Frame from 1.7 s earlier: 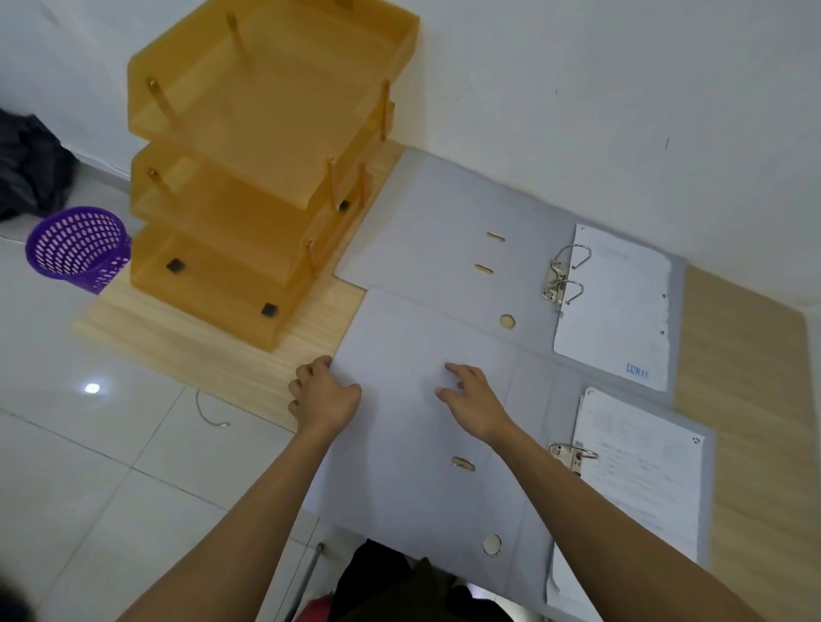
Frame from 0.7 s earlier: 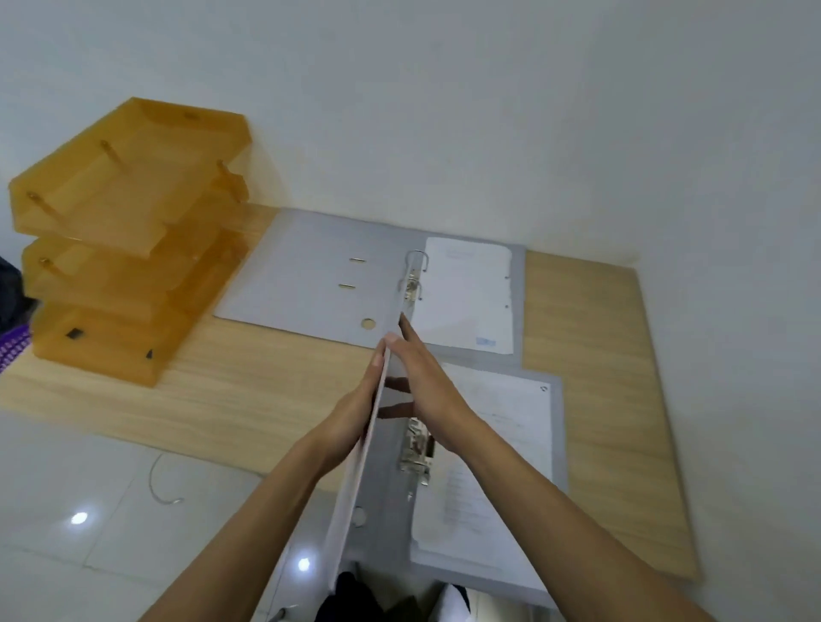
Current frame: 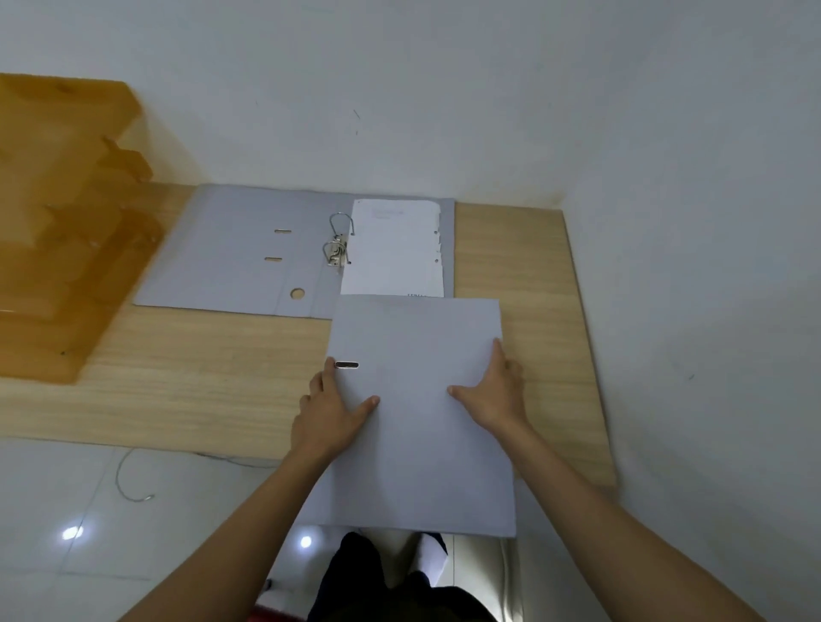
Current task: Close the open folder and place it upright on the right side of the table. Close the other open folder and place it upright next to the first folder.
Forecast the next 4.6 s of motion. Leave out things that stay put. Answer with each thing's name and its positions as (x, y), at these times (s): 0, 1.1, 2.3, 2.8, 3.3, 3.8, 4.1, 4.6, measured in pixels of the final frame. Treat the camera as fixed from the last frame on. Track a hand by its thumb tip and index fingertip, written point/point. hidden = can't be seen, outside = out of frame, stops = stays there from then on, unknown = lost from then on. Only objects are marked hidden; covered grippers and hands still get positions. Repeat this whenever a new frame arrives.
grey lever arch folder: (413, 410) (450, 385) (586, 222) (617, 212) (624, 190) (622, 190) (619, 182) (619, 182)
left hand: (375, 396)/(328, 360) (433, 308)/(457, 327) (562, 299)/(550, 236) (596, 283)/(578, 210) (596, 263)/(585, 196) (586, 263)/(576, 224) (530, 262)/(532, 259) (337, 281)/(345, 278)
right hand: (447, 388)/(496, 341) (460, 312)/(488, 310) (593, 273)/(610, 241) (628, 274)/(628, 269) (615, 273)/(632, 247) (611, 275)/(628, 251) (563, 268)/(554, 262) (389, 273)/(379, 277)

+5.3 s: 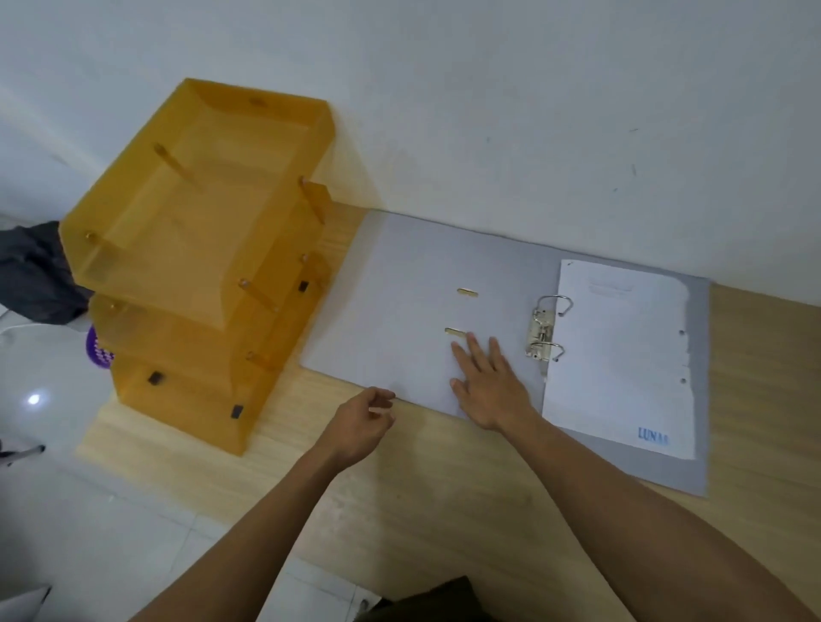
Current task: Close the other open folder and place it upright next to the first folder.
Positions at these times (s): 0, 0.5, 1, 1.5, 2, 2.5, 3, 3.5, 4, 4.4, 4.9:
grey lever arch folder: (513, 340) (539, 394) (531, 402) (566, 418) (590, 397) (598, 416) (601, 420) (661, 400) (776, 368) outside outside
left hand: (391, 412)/(393, 397) (361, 402)/(324, 379) (345, 392)/(338, 372) (447, 328)/(482, 314) (533, 442)/(499, 396) (551, 476)/(521, 434) (552, 431)/(541, 437) (760, 450)/(743, 439) outside outside outside
right hand: (454, 375)/(459, 341) (481, 451)/(484, 417) (393, 417)/(403, 379) (476, 353)/(464, 314) (709, 432)/(704, 377) (630, 497)/(658, 427) (621, 497)/(643, 454) (786, 445)/(753, 394) outside outside outside

